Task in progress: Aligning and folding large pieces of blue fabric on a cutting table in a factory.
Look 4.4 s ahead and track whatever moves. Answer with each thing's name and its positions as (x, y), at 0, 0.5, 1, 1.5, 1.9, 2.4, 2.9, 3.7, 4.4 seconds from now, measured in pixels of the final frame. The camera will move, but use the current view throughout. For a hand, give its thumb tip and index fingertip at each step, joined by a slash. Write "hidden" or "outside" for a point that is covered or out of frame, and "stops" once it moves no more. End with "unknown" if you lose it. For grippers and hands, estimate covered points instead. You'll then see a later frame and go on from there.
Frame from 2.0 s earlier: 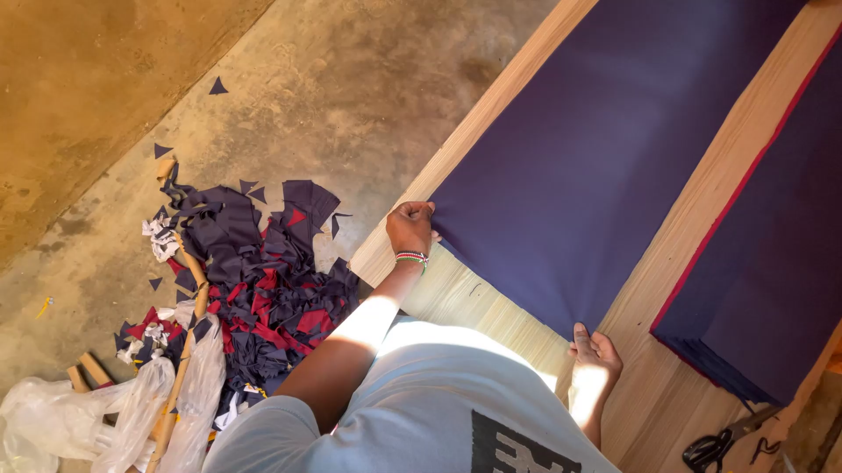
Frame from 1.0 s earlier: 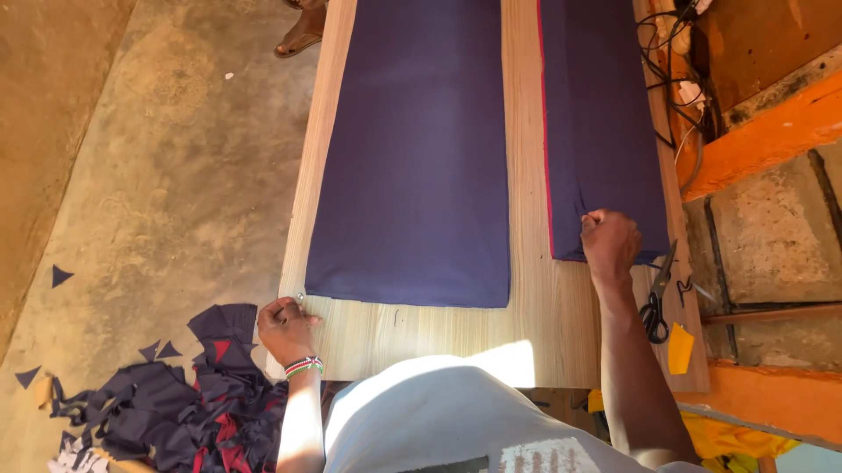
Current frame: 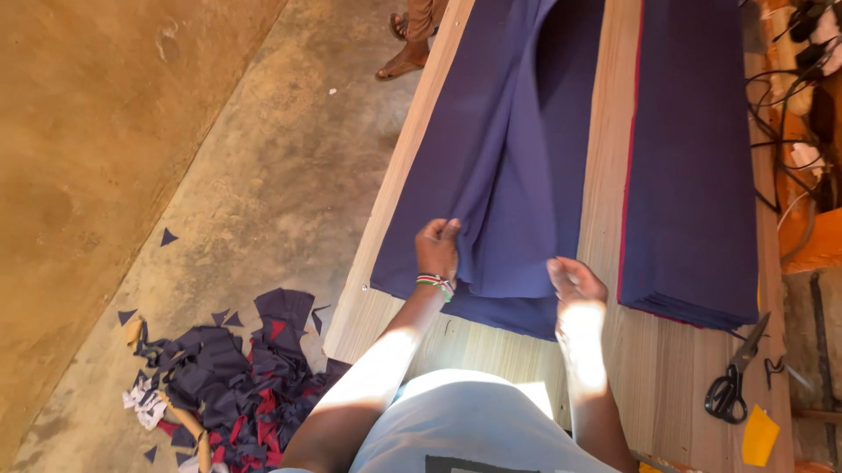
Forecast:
navy fabric panel: (516, 158) (497, 178) (484, 182) (489, 178) (508, 162) (508, 162) (508, 162) (508, 162) hidden
navy fabric panel: (691, 164) (691, 164) (691, 164) (691, 164) (695, 165) (608, 139) (624, 147) (540, 129) (493, 177)
left hand: (457, 224)/(455, 224) (387, 267)/(385, 272) (378, 276)/(380, 279) (377, 272)/(377, 278) (367, 283)/(366, 283) (488, 226)/(481, 217) (475, 209)/(463, 202) (468, 197)/(478, 199) (399, 265)/(397, 270)
right hand: (550, 262)/(556, 259) (566, 320)/(570, 319) (567, 325)/(569, 324) (636, 285)/(652, 280) (661, 279)/(667, 280) (600, 246)/(607, 239) (743, 258)/(746, 264) (619, 238)/(613, 240) (589, 317)/(593, 322)

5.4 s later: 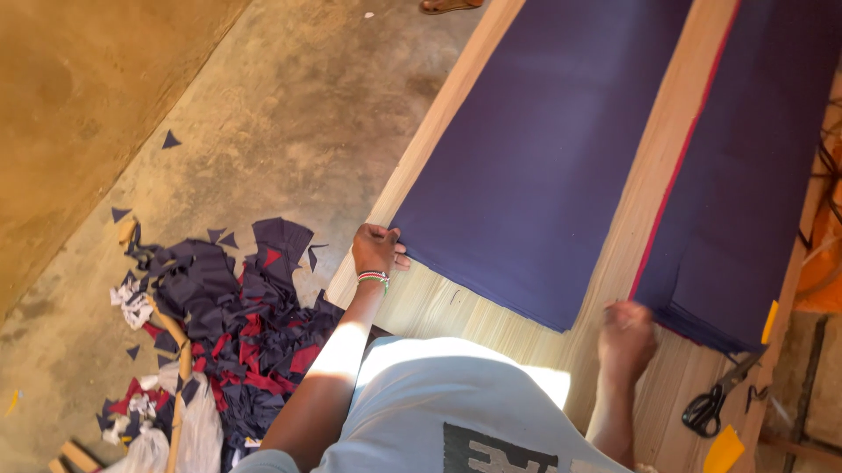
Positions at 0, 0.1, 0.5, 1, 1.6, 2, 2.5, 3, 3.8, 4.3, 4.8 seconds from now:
navy fabric panel: (546, 158) (554, 157) (564, 151) (564, 151) (564, 151) hidden hidden hidden hidden hidden hidden
navy fabric panel: (750, 184) (750, 184) (753, 183) (634, 149) (558, 189) (546, 193) (539, 177) (540, 176) (554, 143) stops
navy fabric panel: hidden hidden hidden (698, 251) (698, 251) (698, 251) (698, 251) (698, 251) (747, 179) (723, 153) (650, 133)
left hand: (407, 233)/(397, 236) (400, 234)/(390, 234) (375, 233)/(372, 235) (553, 217)/(550, 202) (427, 203)/(418, 210) (413, 232)/(414, 233) (403, 232)/(402, 236) (402, 231)/(400, 236) (388, 234)/(386, 233) (513, 206)/(513, 202) (503, 181)/(503, 194)
right hand: (611, 308)/(619, 308) (642, 290)/(670, 289) (683, 290)/(684, 288) (594, 228)/(609, 233) (624, 296)/(627, 302) (584, 311)/(592, 316) (572, 309)/(582, 312) (567, 310)/(578, 315) (672, 289)/(680, 291) (624, 241)/(643, 249) (717, 264)/(742, 262)

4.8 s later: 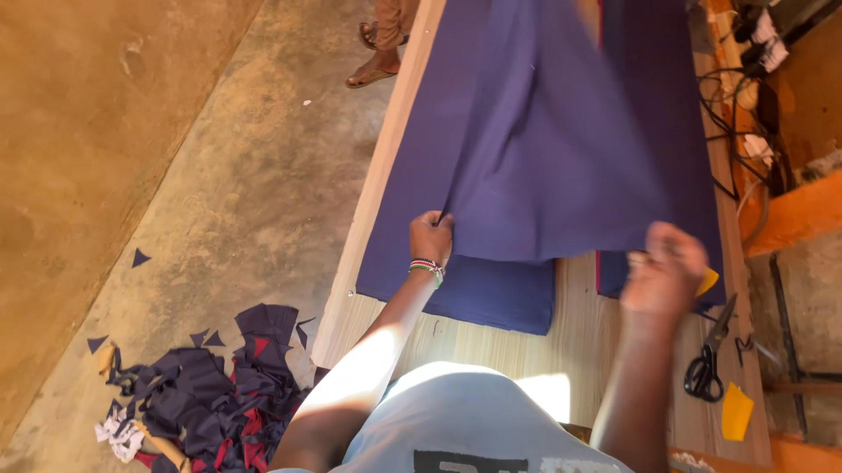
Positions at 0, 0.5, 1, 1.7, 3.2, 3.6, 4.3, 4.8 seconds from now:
navy fabric panel: (553, 145) (568, 120) (484, 135) (463, 177) (529, 151) (529, 151) (529, 151) hidden
navy fabric panel: (664, 118) (664, 118) (664, 118) (664, 118) (679, 165) (664, 148) (481, 164) (485, 177)
yellow triangular fabric scrap: (708, 280) (708, 280) (708, 280) (708, 280) (708, 280) (663, 243) (605, 266) (572, 280)
left hand: (450, 216)/(453, 227) (563, 174)/(570, 174) (418, 222)/(418, 221) (380, 267)/(378, 272) (364, 282)/(361, 284) (363, 272)/(364, 268) (422, 232)/(423, 232) (376, 271)/(374, 274)
right hand: (647, 238)/(666, 230) (595, 220)/(537, 217) (615, 239)/(617, 237) (577, 305)/(581, 311) (641, 272)/(644, 270) (628, 254)/(643, 258) (540, 261)/(543, 249) (553, 315)/(560, 317)

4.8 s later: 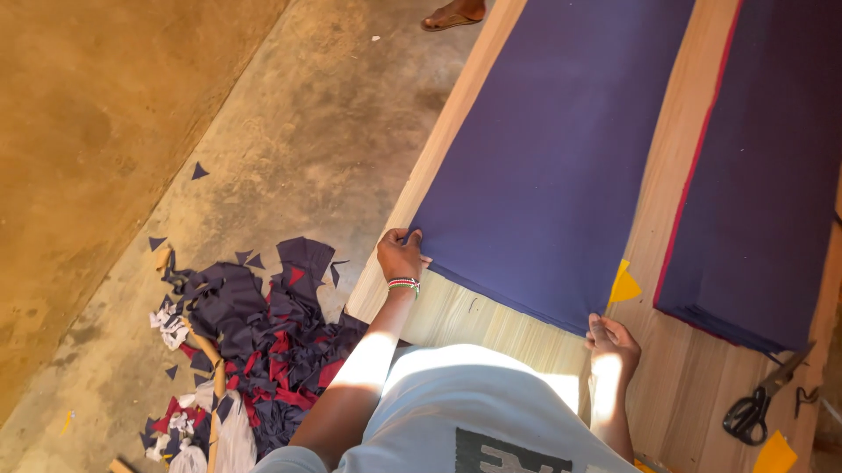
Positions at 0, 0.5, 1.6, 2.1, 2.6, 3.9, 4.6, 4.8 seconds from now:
navy fabric panel: (760, 177) (760, 177) (772, 186) (753, 176) (631, 121) (601, 160) (566, 167) (562, 170)
left hand: (418, 232)/(415, 235) (409, 240)/(409, 242) (400, 246)/(399, 244) (476, 224)/(480, 215) (494, 195)/(497, 191) (458, 232)/(475, 221) (415, 234)/(413, 242) (413, 235)/(412, 240)
right hand: (591, 315)/(598, 319) (592, 321)/(597, 323) (701, 290)/(704, 292) (658, 260)/(668, 264) (694, 266)/(699, 264) (682, 301)/(688, 294) (616, 322)/(618, 328) (610, 321)/(612, 325)

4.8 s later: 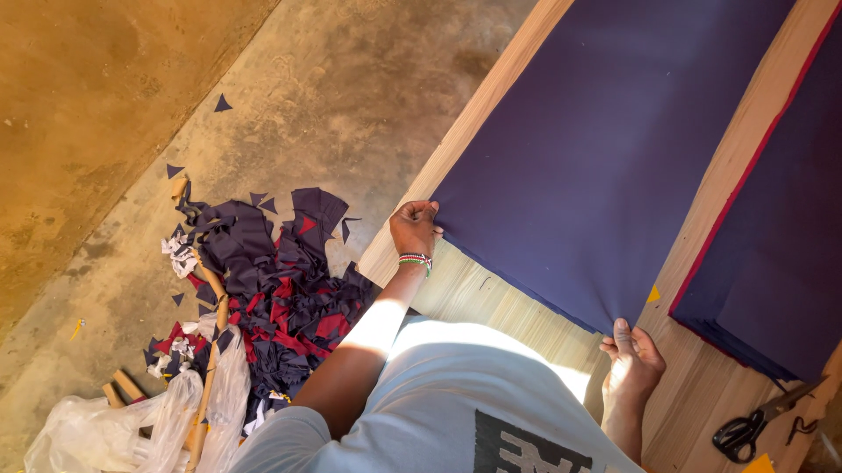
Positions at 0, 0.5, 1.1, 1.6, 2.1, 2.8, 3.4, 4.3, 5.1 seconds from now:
navy fabric panel: (783, 236) (783, 236) (834, 229) outside (690, 100) (617, 168) (620, 169) (621, 131) (621, 131)
navy fabric panel: hidden hidden hidden hidden (823, 232) (823, 232) (823, 232) outside (708, 101)
left hand: (435, 202)/(434, 207) (435, 201)/(429, 211) (413, 212)/(410, 213) (431, 206)/(433, 201) (565, 192)/(569, 188) (448, 205)/(444, 208) (436, 203)/(431, 211) (423, 208)/(418, 208) (614, 206)/(611, 206)
right hand: (621, 321)/(622, 325) (600, 318)/(606, 326) (723, 306)/(735, 310) (737, 290)/(750, 294) (600, 234)/(607, 231) (625, 323)/(626, 326) (602, 321)/(608, 332) (723, 312)/(736, 313) (605, 236)/(616, 237)

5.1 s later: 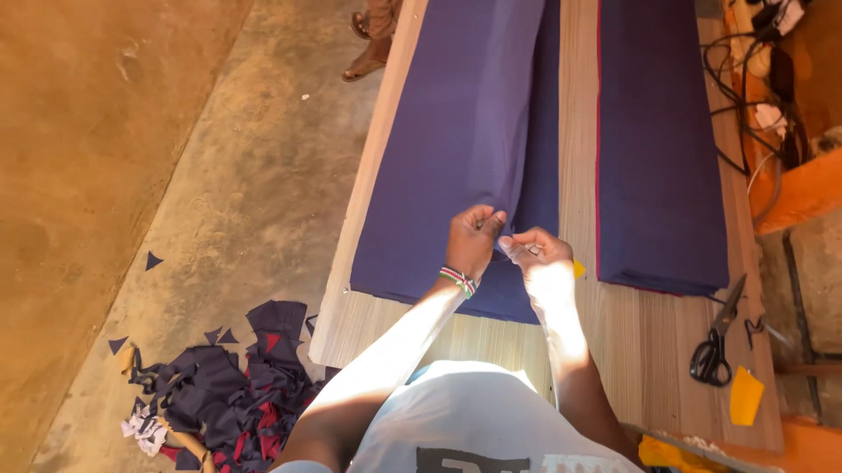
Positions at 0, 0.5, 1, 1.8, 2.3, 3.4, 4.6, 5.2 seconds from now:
navy fabric panel: (507, 118) (571, 129) (504, 126) (479, 163) (473, 172) (473, 174) (473, 174) hidden
navy fabric panel: (655, 145) (655, 145) (655, 145) (655, 145) (655, 145) (650, 143) (475, 147) (467, 172)
left hand: (502, 215)/(501, 216) (582, 208)/(560, 185) (463, 166)/(475, 161) (377, 268)/(373, 273) (364, 273)/(365, 277) (358, 281)/(352, 283) (397, 228)/(392, 229) (368, 271)/(370, 273)
right hand: (503, 242)/(512, 240) (584, 246)/(597, 250) (599, 184)/(590, 185) (580, 291)/(590, 299) (569, 300)/(574, 308) (627, 260)/(640, 252) (567, 263)/(574, 263) (556, 301)/(563, 304)

